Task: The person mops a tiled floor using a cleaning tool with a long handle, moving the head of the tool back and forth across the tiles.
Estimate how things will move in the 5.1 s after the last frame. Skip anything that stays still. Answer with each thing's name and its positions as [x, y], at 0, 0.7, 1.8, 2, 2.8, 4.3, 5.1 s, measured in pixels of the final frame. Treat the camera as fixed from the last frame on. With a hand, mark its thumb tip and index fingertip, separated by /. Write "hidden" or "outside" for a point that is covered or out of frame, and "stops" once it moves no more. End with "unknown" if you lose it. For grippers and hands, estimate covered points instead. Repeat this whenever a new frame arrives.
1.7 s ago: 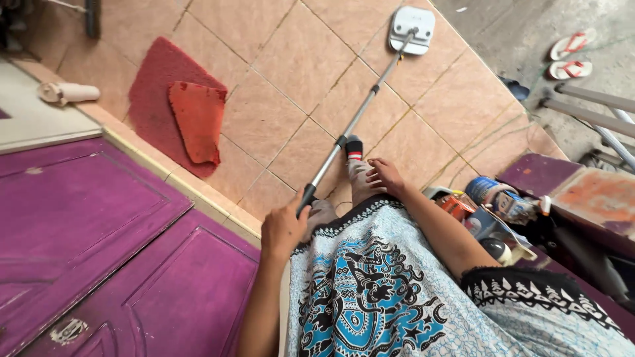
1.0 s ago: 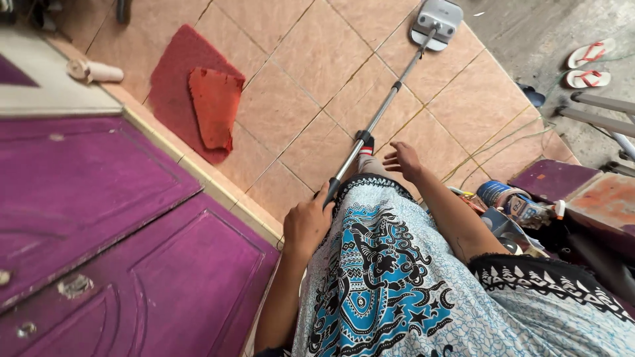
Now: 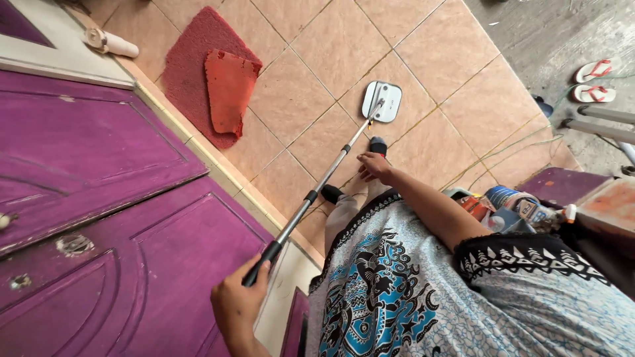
flat mop with long metal handle: [341, 156] [402, 90] [351, 117] [381, 80] [406, 73] [434, 51] [403, 100]
left hand: [266, 262]/[255, 256] [364, 187]/[352, 188] [296, 207]/[287, 204] [320, 169]/[313, 167] [354, 173]/[343, 169] [354, 136]/[346, 127] [333, 208]/[324, 189]
right hand: [359, 157]/[358, 160] [376, 139]/[373, 146] [360, 148]/[360, 158] [387, 138]/[386, 140] [400, 115]/[386, 128] [406, 140]/[402, 139] [391, 124]/[383, 128]

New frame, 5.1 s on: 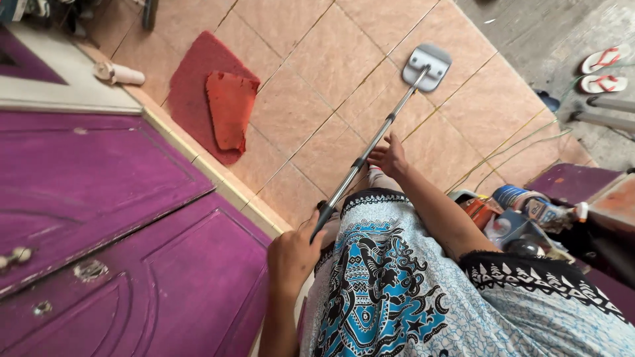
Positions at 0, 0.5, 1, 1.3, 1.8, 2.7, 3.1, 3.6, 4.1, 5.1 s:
flat mop with long metal handle: [386, 125] [301, 219] [318, 210] [354, 181] [444, 117] [460, 140] [421, 171] [409, 182] [439, 156] [507, 125]
left hand: [325, 232]/[317, 213] outside/[194, 331] [228, 324]/[220, 305] [265, 269]/[259, 256] [356, 190]/[349, 179] [384, 222]/[381, 201] [335, 254]/[337, 228] [324, 262]/[323, 236] [355, 224]/[351, 203] [438, 187]/[429, 166]
right hand: [387, 139]/[380, 143] [297, 217]/[298, 224] [312, 212]/[311, 216] [342, 187]/[351, 186] [432, 188]/[440, 183] [406, 170]/[396, 175] [381, 178]/[380, 181] [368, 187]/[368, 190] [387, 167]/[389, 169] [445, 142]/[445, 144]

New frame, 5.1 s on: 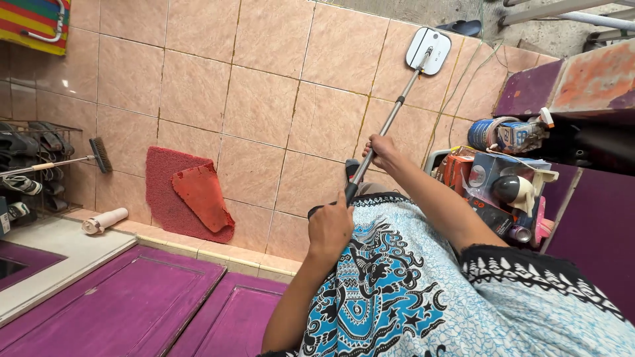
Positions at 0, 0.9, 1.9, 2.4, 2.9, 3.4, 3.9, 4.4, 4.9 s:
flat mop with long metal handle: [397, 107] [360, 131] [394, 102] [401, 130] [374, 178] [384, 183] [415, 145] [428, 114] [445, 107]
left hand: [352, 208]/[339, 191] [305, 224]/[294, 215] [371, 219]/[375, 201] [325, 251]/[336, 228] [291, 230]/[295, 219] [333, 222]/[341, 211] [400, 208]/[413, 204] [405, 180]/[416, 173] [438, 181]/[436, 170]
right hand: [370, 138]/[371, 140] [333, 160]/[333, 162] [371, 143]/[374, 146] [392, 202]/[396, 190] [362, 272]/[387, 245] [357, 302]/[373, 283] [396, 267]/[412, 239] [414, 241]/[431, 210] [420, 231]/[424, 207]

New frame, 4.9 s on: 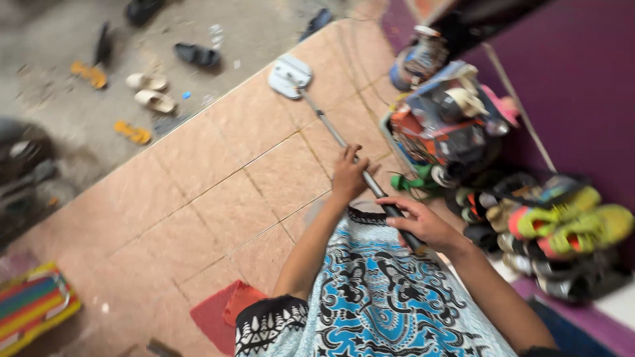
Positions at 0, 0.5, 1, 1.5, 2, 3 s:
flat mop with long metal handle: [326, 122] [357, 189] [338, 175] [335, 110] [348, 152] [318, 96]
left hand: [378, 169]/[369, 162] [409, 238]/[395, 241] [379, 223]/[367, 230] [366, 158]/[360, 162] [387, 196]/[385, 194] [353, 152]/[348, 152]
right hand: [393, 227]/[381, 203] outside [382, 343]/[384, 328] [378, 240]/[381, 233] [428, 293]/[422, 286] [351, 198]/[362, 208]

